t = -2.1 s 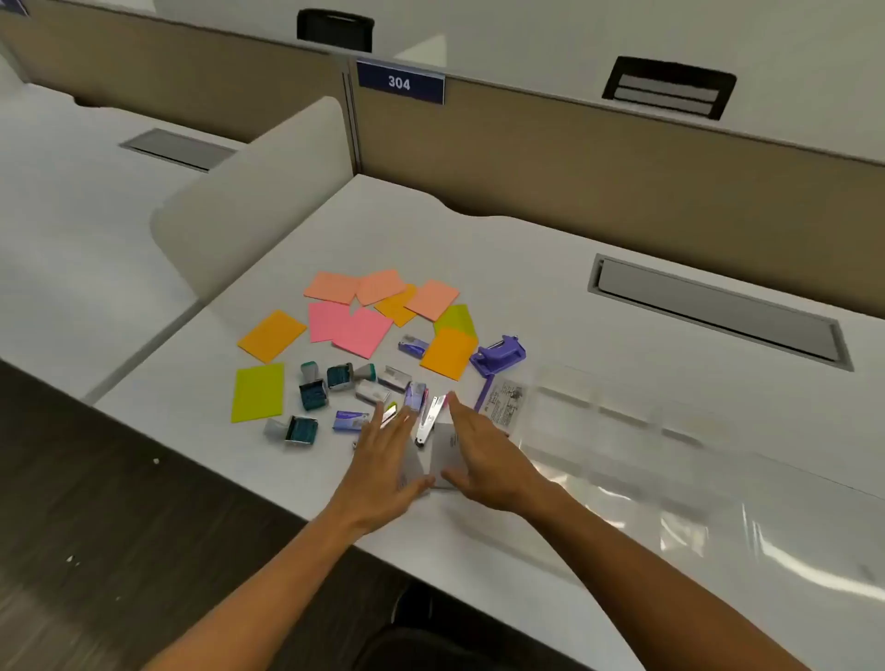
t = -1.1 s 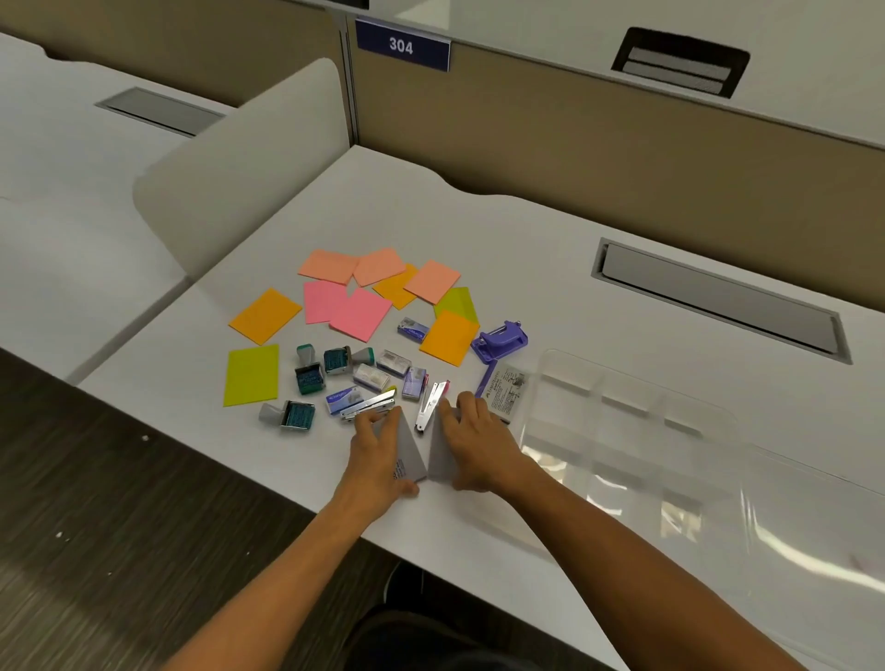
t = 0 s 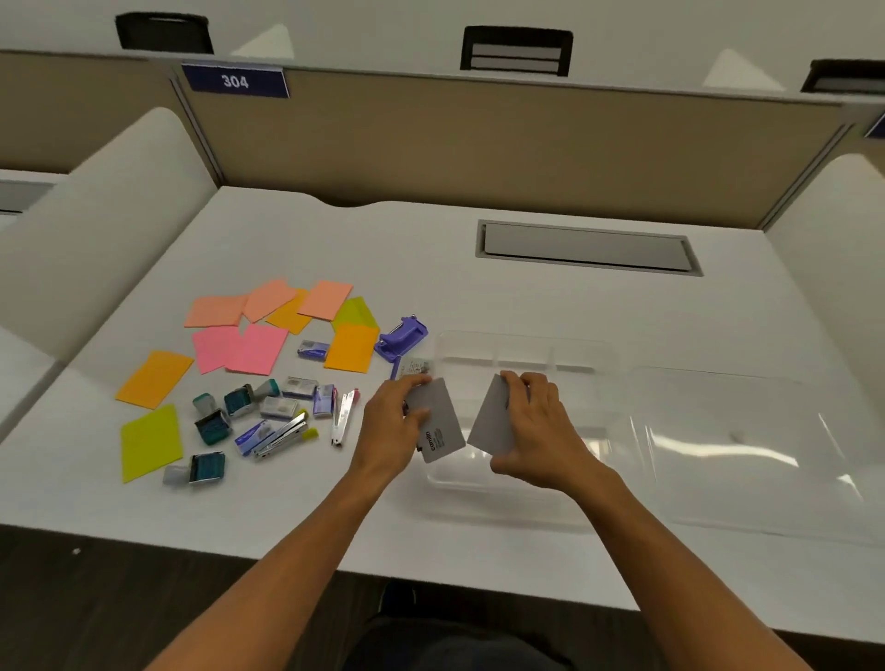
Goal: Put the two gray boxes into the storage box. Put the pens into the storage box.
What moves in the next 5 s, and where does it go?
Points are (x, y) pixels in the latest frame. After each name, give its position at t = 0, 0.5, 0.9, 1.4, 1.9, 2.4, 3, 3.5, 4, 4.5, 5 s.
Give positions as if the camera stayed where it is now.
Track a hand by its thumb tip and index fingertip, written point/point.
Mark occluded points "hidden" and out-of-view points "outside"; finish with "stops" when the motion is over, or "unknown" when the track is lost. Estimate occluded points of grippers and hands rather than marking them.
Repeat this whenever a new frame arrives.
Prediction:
gray flat box: (437, 419) (471, 442) (473, 449) (460, 454) hidden hidden hidden hidden hidden hidden hidden
gray flat box: (492, 415) (521, 426) (512, 436) (486, 433) (461, 437) (465, 446) stops
yellow-tipped metal stapler: (283, 436) (283, 436) (283, 436) (283, 436) (283, 436) (283, 436) (283, 436) (283, 436) (283, 436) (312, 445) (314, 452)
pink-tipped metal stapler: (344, 416) (344, 416) (344, 416) (344, 416) (344, 416) (344, 416) (344, 416) (344, 416) (344, 416) (357, 437) (363, 435)
left hand: (424, 405)/(425, 373) (466, 434)/(474, 403) (468, 444)/(472, 403) (442, 436)/(437, 405) (434, 435)/(425, 418) (433, 435)/(426, 422) (416, 432)/(406, 416) (329, 446)/(317, 425) (319, 455)/(301, 420) (325, 464)/(308, 431) (332, 460)/(303, 429)
right hand: (485, 460)/(501, 374) (511, 470)/(531, 384) (504, 476)/(519, 392) (474, 470)/(491, 390) (456, 472)/(466, 404) (464, 474)/(459, 432) (414, 434)/(409, 400) (352, 435)/(348, 384) (332, 462)/(335, 401) (341, 456)/(356, 433) (352, 462)/(373, 400)

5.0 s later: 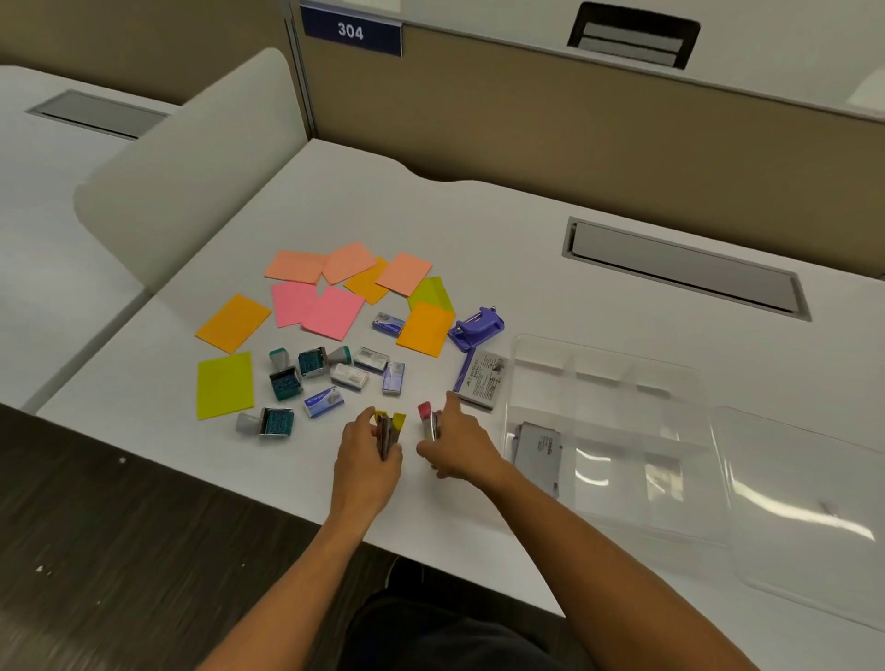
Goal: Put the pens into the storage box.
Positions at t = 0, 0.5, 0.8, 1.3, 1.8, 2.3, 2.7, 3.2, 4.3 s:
yellow-tipped metal stapler: (386, 432) (491, 428) (541, 444) (553, 445) (621, 461) (628, 468) (619, 472) hidden hidden
pink-tipped metal stapler: (430, 422) (551, 427) (596, 457) (609, 461) (635, 472) (648, 473) (634, 474) (608, 462) hidden
left hand: (399, 442)/(373, 405) (503, 434)/(466, 380) (548, 454)/(513, 391) (560, 457)/(536, 394) (616, 473)/(605, 399) (610, 482)/(618, 406) (601, 481)/(610, 407) (606, 475)/(599, 418) (584, 444)/(571, 393)
right hand: (419, 449)/(446, 389) (535, 452)/(564, 398) (581, 481)/(606, 435) (592, 485)/(611, 450) (621, 491)/(629, 471) (635, 490)/(653, 465) (622, 491)/(633, 472) (601, 479)/(622, 456) (582, 441)/(596, 402)

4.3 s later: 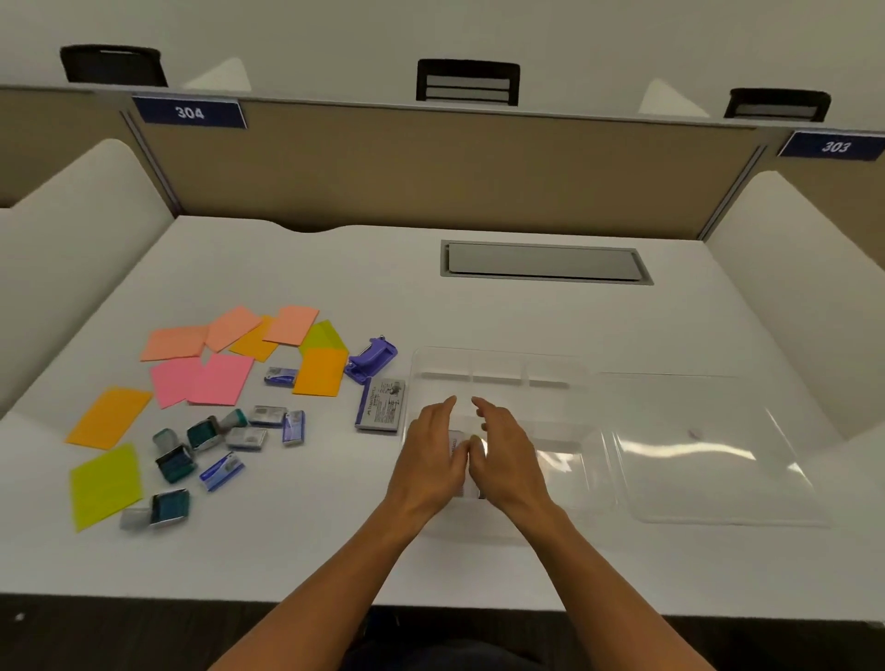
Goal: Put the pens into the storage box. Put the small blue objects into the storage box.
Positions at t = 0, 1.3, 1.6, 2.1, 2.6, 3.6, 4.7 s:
small blue staple box: (221, 470) (221, 470) (221, 470) (246, 464) (265, 480) (419, 424) (554, 472)
small blue staple box: (293, 426) (293, 426) (293, 426) (288, 433) (300, 452) (468, 425) (570, 471)
left hand: (470, 438)/(451, 394) (266, 477)/(229, 449) (260, 479)/(218, 455) (267, 480)/(250, 454) (274, 490)/(265, 461) (433, 439)/(415, 399) (564, 478)/(559, 425)
right hand: (469, 435)/(475, 397) (293, 472)/(292, 410) (285, 473)/(283, 412) (270, 455)/(283, 403) (283, 463)/(300, 429) (453, 441)/(474, 403) (567, 476)/(577, 439)

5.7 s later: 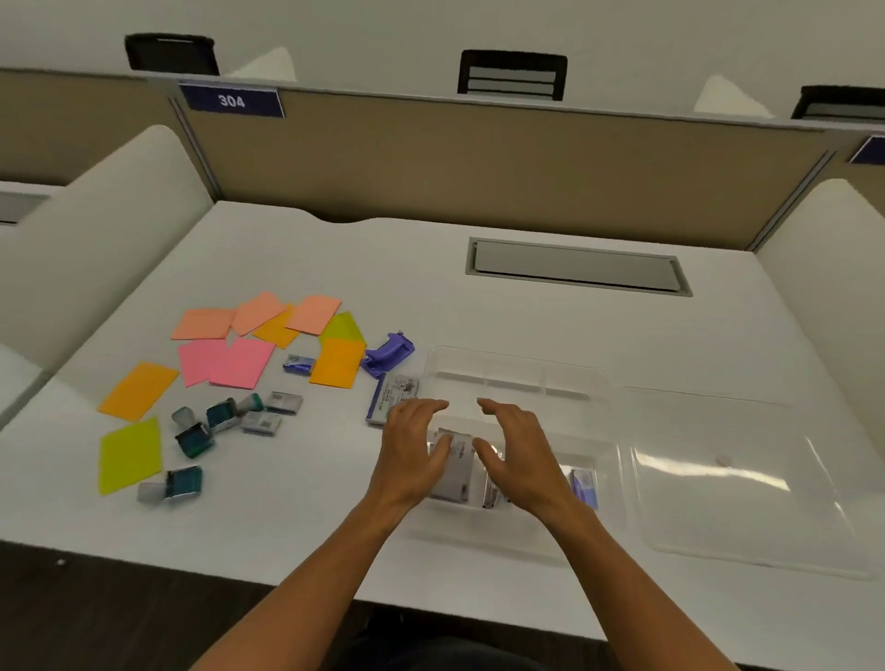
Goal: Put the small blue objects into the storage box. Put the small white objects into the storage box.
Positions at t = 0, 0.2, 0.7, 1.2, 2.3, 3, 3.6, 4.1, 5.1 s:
small white and blue staple box: (261, 422) (261, 422) (261, 422) (261, 422) (296, 457) (363, 430) (482, 430) (557, 466) (553, 471)
small white and blue staple box: (283, 401) (283, 401) (283, 401) (283, 401) (309, 447) (379, 429) (531, 427) (595, 473) (571, 479)
left hand: (453, 433)/(444, 400) (399, 430)/(386, 398) (304, 434)/(287, 407) (288, 441)/(255, 406) (307, 459)/(292, 439) (380, 443)/(360, 415) (501, 439)/(487, 414) (573, 485)/(566, 442) (545, 465)/(552, 449)
right hand: (473, 439)/(479, 400) (431, 431)/(435, 391) (331, 428)/(332, 386) (292, 439)/(280, 392) (304, 457)/(303, 437) (368, 442)/(366, 408) (531, 448)/(528, 406) (583, 485)/(605, 445) (572, 480)/(570, 443)

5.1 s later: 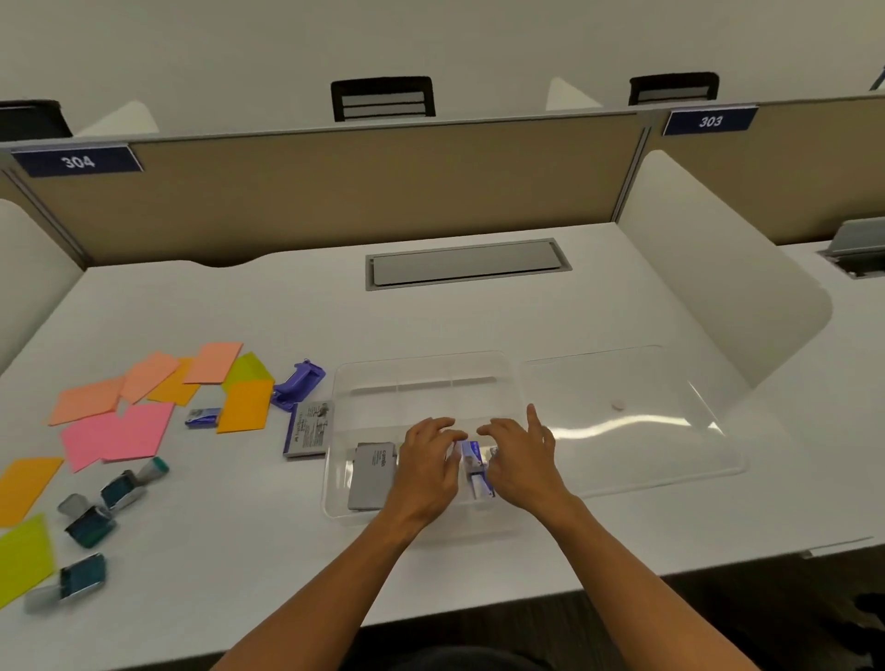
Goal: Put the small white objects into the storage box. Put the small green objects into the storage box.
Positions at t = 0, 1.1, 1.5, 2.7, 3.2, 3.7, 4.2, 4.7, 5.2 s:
white and purple ink pad box: (308, 429) (308, 429) (293, 438) (266, 473) (355, 453) (363, 468) (365, 472) (364, 462) (364, 462)
teal stamp: (73, 580) (73, 580) (73, 580) (159, 515) (285, 420) (360, 393) (362, 396) (364, 399) (362, 405)
left hand: (459, 449)/(464, 434) (270, 486)/(243, 465) (161, 541)/(126, 529) (178, 516)/(177, 492) (307, 441)/(304, 416) (365, 415)/(374, 397) (377, 417)/(385, 397) (358, 408)/(360, 389) (293, 435)/(287, 415)
right hand: (488, 457)/(481, 423) (299, 458)/(295, 415) (286, 462)/(274, 407) (246, 506)/(253, 434) (336, 485)/(340, 401) (346, 499)/(350, 412) (356, 473)/(362, 406) (346, 461)/(351, 404) (284, 477)/(278, 416)

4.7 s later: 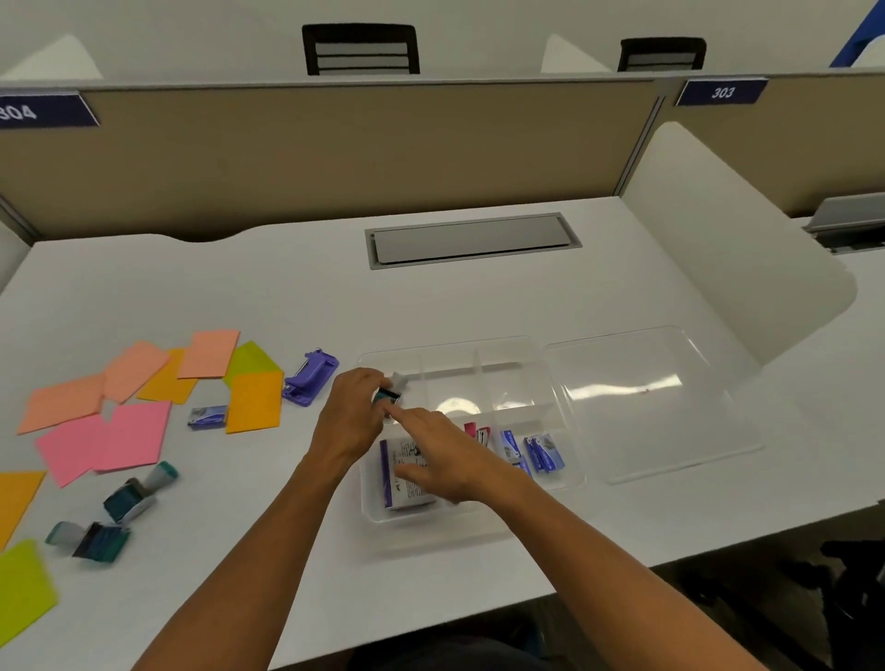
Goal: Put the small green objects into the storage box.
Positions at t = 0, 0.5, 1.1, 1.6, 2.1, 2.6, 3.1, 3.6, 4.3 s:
teal stamp: (91, 541) (91, 541) (91, 541) (91, 541) (74, 540) (139, 533) (201, 527) (299, 423) (384, 378)
teal stamp: (135, 494) (135, 494) (135, 494) (135, 494) (137, 502) (197, 519) (255, 513) (347, 411) (404, 405)
left hand: (387, 402)/(386, 382) (321, 436)/(311, 414) (189, 512)/(163, 490) (144, 545)/(92, 520) (157, 548)/(112, 522) (192, 555)/(167, 517) (237, 541)/(211, 501) (323, 443)/(307, 402) (392, 403)/(398, 373)
right hand: (390, 464)/(387, 401) (327, 487)/(311, 419) (224, 533)/(191, 472) (159, 548)/(123, 482) (176, 549)/(138, 486) (236, 538)/(191, 497) (269, 520)/(271, 497) (363, 417)/(358, 400) (425, 399)/(416, 390)

